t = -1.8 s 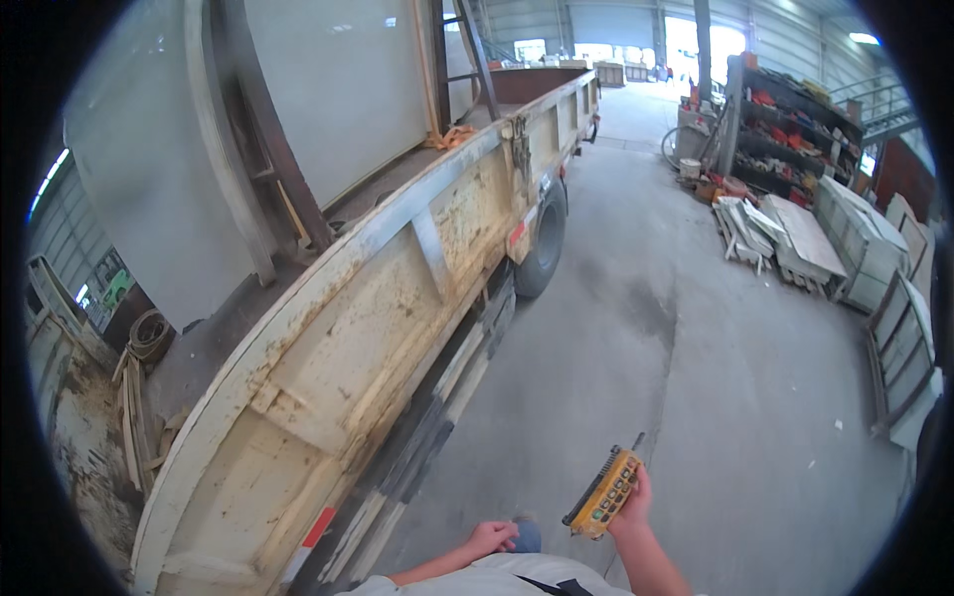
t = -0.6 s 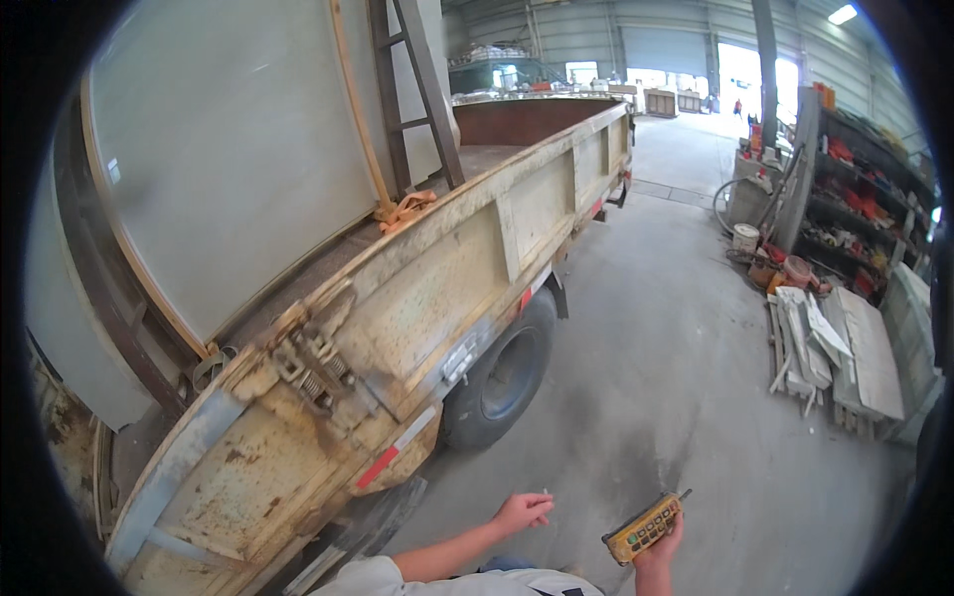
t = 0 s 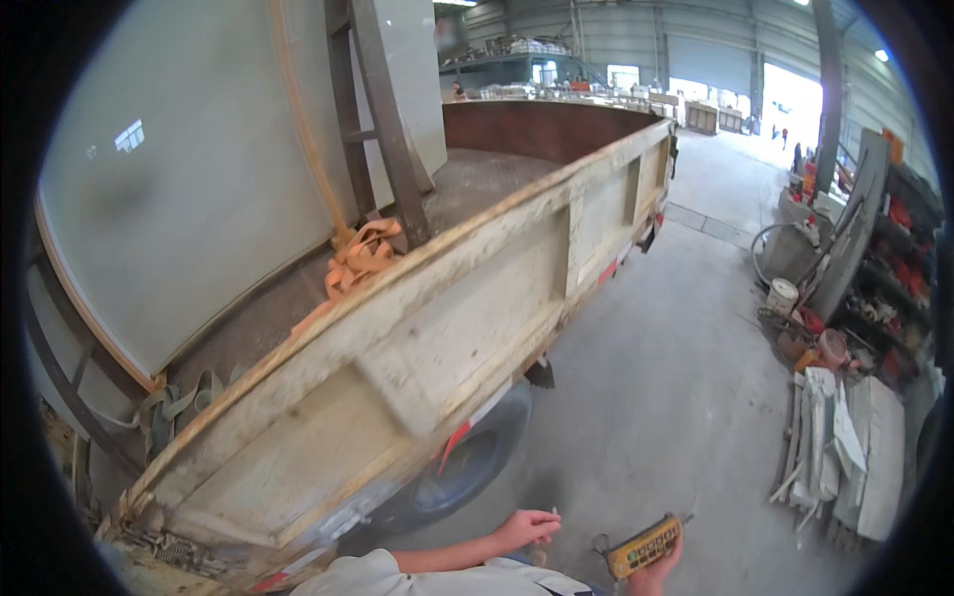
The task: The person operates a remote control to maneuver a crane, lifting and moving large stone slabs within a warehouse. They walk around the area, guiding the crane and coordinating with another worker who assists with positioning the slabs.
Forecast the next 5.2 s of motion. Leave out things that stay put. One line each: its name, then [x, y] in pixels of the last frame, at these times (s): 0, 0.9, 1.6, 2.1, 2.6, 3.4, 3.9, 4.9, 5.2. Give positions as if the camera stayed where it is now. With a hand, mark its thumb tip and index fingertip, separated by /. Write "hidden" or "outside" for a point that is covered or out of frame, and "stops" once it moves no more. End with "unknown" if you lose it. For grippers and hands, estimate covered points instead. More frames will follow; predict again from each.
yellow crane remote control: [644, 547] [688, 309] hidden hidden hidden hidden [687, 477] outside hidden
cigarette: [555, 513] [640, 330] hidden hidden hidden [745, 304] [864, 373] hidden hidden
left hand: [555, 526]/[559, 520] [648, 334]/[645, 338] [641, 322]/[639, 326] [657, 316]/[656, 318] [674, 327]/[670, 327] [764, 314]/[748, 307] [891, 397]/[851, 374] unknown
right hand: [681, 536]/[667, 524] [698, 287]/[686, 291] [650, 271]/[639, 278] [659, 274]/[648, 284] [675, 293]/[671, 306] [669, 350]/[672, 368] [672, 462]/[677, 485] outside unknown

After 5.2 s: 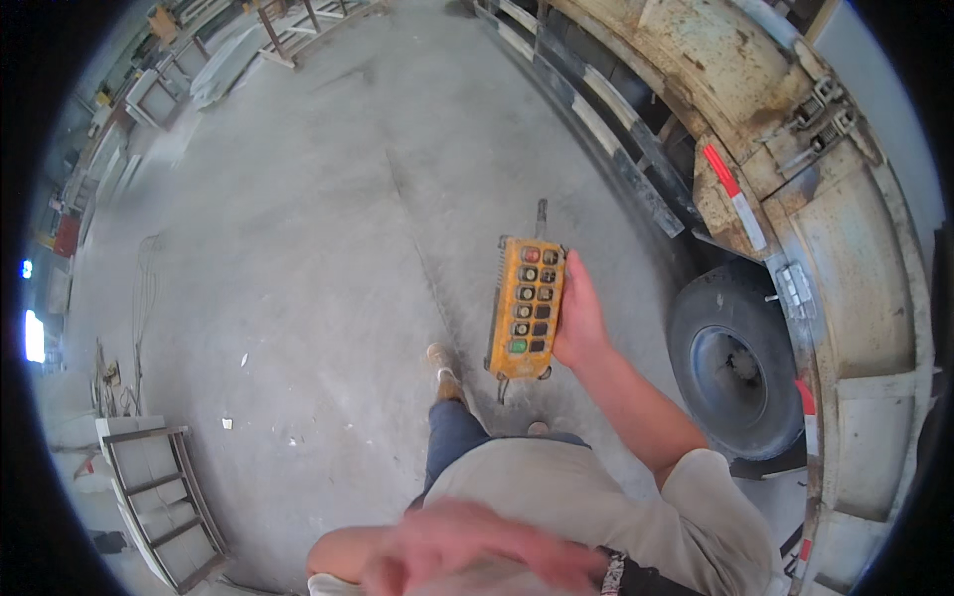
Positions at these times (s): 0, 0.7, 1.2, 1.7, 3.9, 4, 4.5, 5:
yellow crane remote control: [526, 308] [397, 163] [392, 82] [387, 43] [283, 127] [284, 126] [282, 89] [291, 112]
left hand: [468, 566]/[555, 527] [389, 137]/[398, 137] [386, 67]/[397, 71] [392, 27]/[402, 36] [286, 105]/[291, 113] [288, 105]/[293, 113] [294, 73]/[298, 83] [303, 96]/[307, 104]
right hand: [572, 255]/[528, 257] [410, 136]/[394, 146] [397, 69]/[388, 75] [387, 44]/[391, 52] [283, 138]/[291, 138] [283, 138]/[291, 137] [266, 95]/[283, 94] [278, 117]/[294, 116]

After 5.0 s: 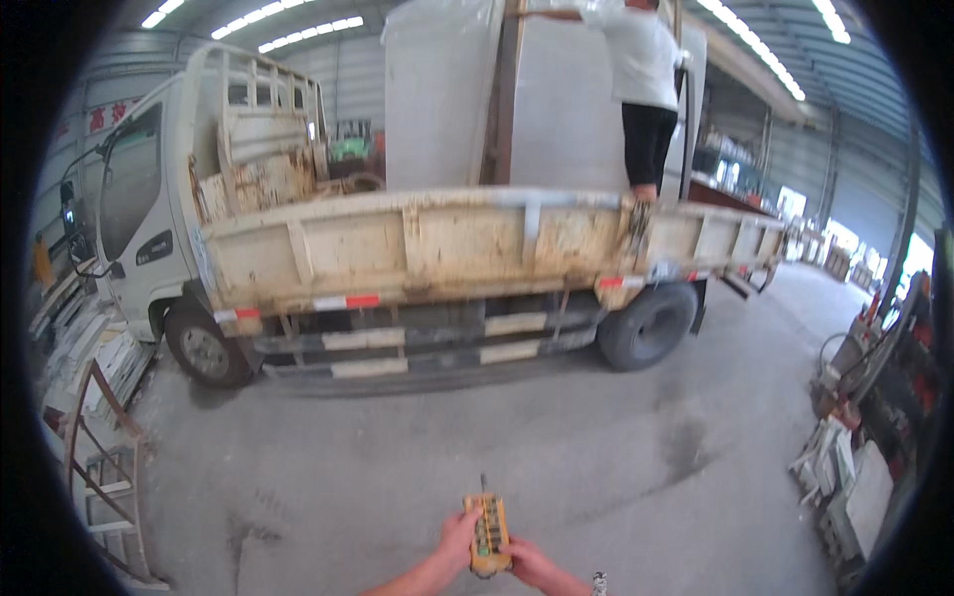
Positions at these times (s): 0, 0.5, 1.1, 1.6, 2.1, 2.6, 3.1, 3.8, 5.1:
yellow crane remote control: [487, 533] [494, 537] [503, 545] [501, 561] [491, 564] [481, 560] [471, 555] outside [291, 572]
left hand: [475, 511]/[482, 512] [486, 521]/[496, 528] [499, 531]/[508, 537] [494, 539]/[502, 542] [488, 542]/[494, 546] [504, 538]/[512, 541] [467, 535]/[473, 539] [379, 581]/[370, 586] [272, 547]/[285, 545]
right hand: [499, 546]/[485, 538] [523, 556]/[500, 555] [537, 541]/[510, 541] [527, 541]/[501, 542] [509, 542]/[487, 542] [506, 534]/[482, 536] [533, 524]/[525, 519] outside outside

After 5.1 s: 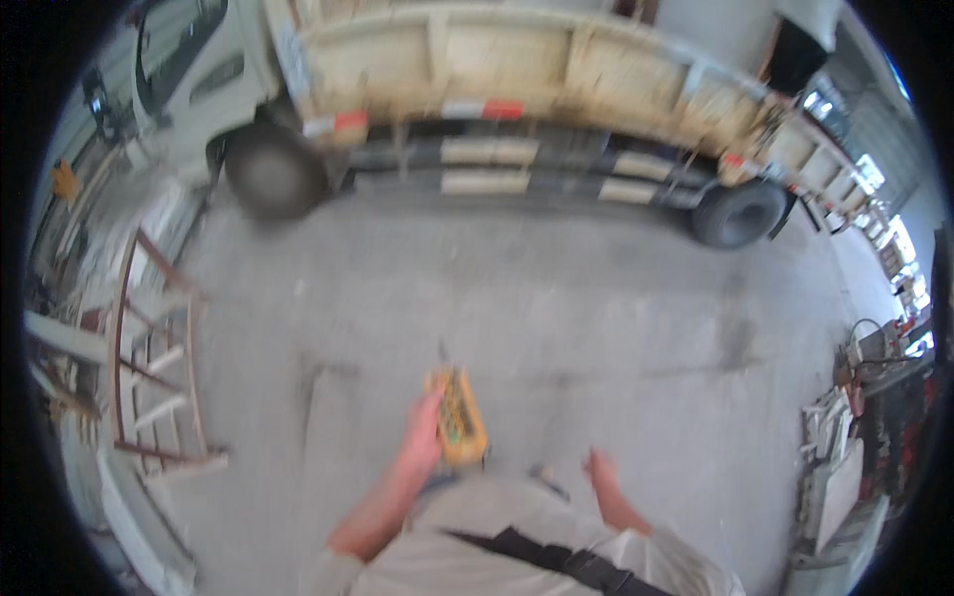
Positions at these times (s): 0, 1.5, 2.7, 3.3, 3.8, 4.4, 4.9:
yellow crane remote control: [458, 417] [332, 266] [336, 254] [337, 268] [336, 272] [336, 268] [341, 274]
cigarette: hidden hidden hidden [460, 362] [449, 346] [436, 327] [431, 326]
left hand: [437, 388]/[450, 383] [317, 241]/[327, 243] [329, 231]/[338, 234] [331, 244]/[340, 247] [332, 246]/[341, 250] [332, 242]/[341, 246] [337, 249]/[347, 252]
right hand: [593, 451]/[589, 456] [339, 278]/[353, 270] [372, 265]/[375, 264] [456, 363]/[459, 364] [443, 353]/[447, 355] [431, 327]/[441, 334] [427, 327]/[437, 334]

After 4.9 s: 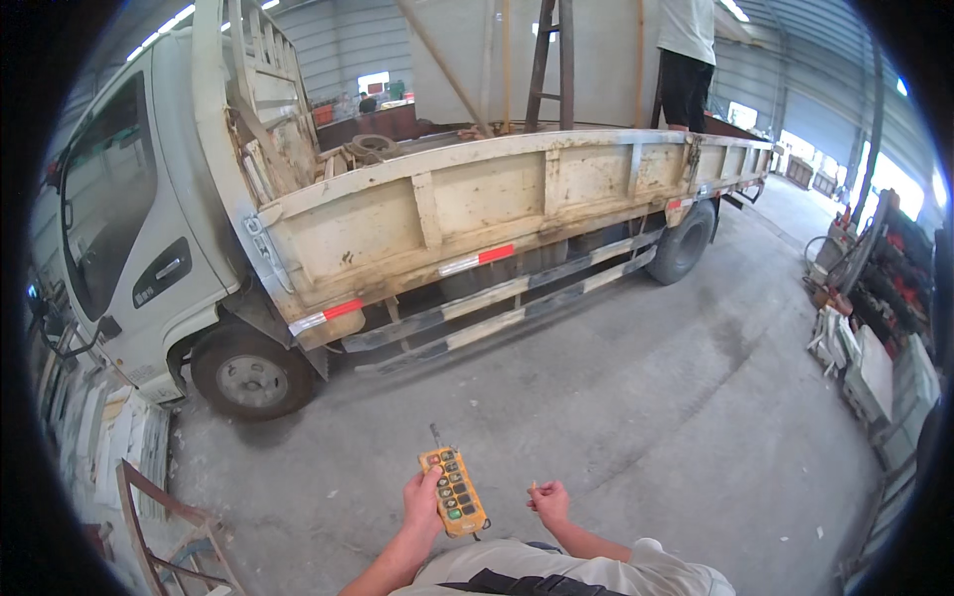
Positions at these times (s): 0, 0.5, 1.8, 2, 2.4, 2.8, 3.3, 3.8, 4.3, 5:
yellow crane remote control: [453, 492] [472, 504] [479, 506] [481, 506] [482, 508] [480, 506] [478, 503] [481, 505] [491, 511] [492, 509]
left hand: [436, 470]/[444, 467] [456, 482]/[467, 480] [467, 482]/[479, 483] stops
right hand: [531, 490]/[542, 489] [518, 483]/[520, 478] [500, 462]/[495, 465] [503, 460]/[492, 468] [504, 461]/[491, 467] [505, 462]/[493, 466] [508, 459]/[493, 461] [512, 461]/[495, 463] [526, 469]/[507, 470] [516, 466]/[498, 471]

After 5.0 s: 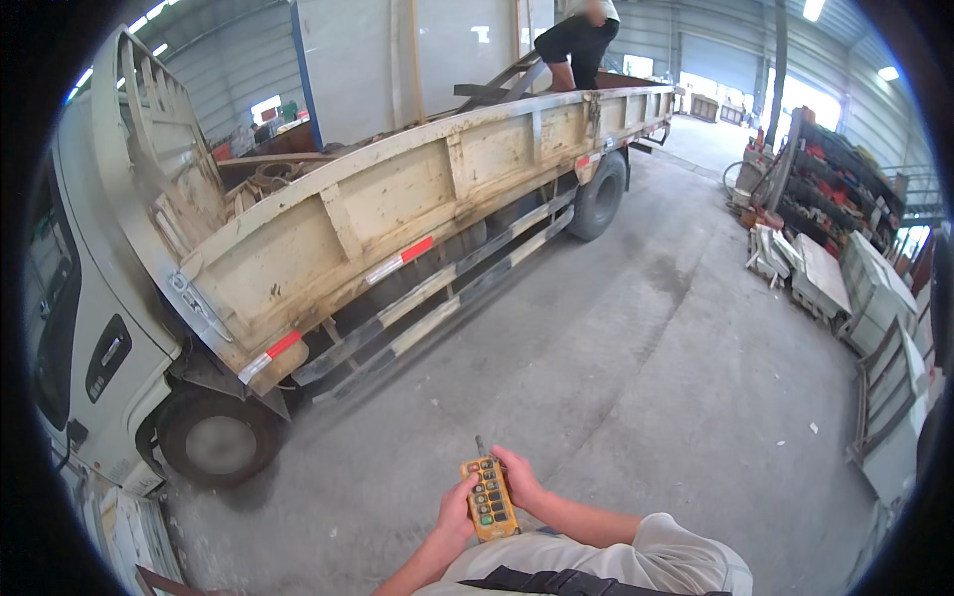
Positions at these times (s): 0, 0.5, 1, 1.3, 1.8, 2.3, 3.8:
yellow crane remote control: [490, 498] [496, 490] [494, 502] [492, 503] [486, 501] [486, 497] [465, 519]
left hand: [474, 478]/[484, 476] [481, 466]/[492, 461] [481, 479]/[487, 477] [481, 483]/[486, 484] [487, 498]/[488, 494] [484, 493]/[487, 489] [459, 510]/[460, 503]
right hand: [498, 450]/[482, 460] [507, 443]/[499, 445] [499, 462]/[499, 454] [496, 466]/[494, 462] [487, 465]/[486, 463] [488, 460]/[487, 457] [463, 480]/[455, 482]

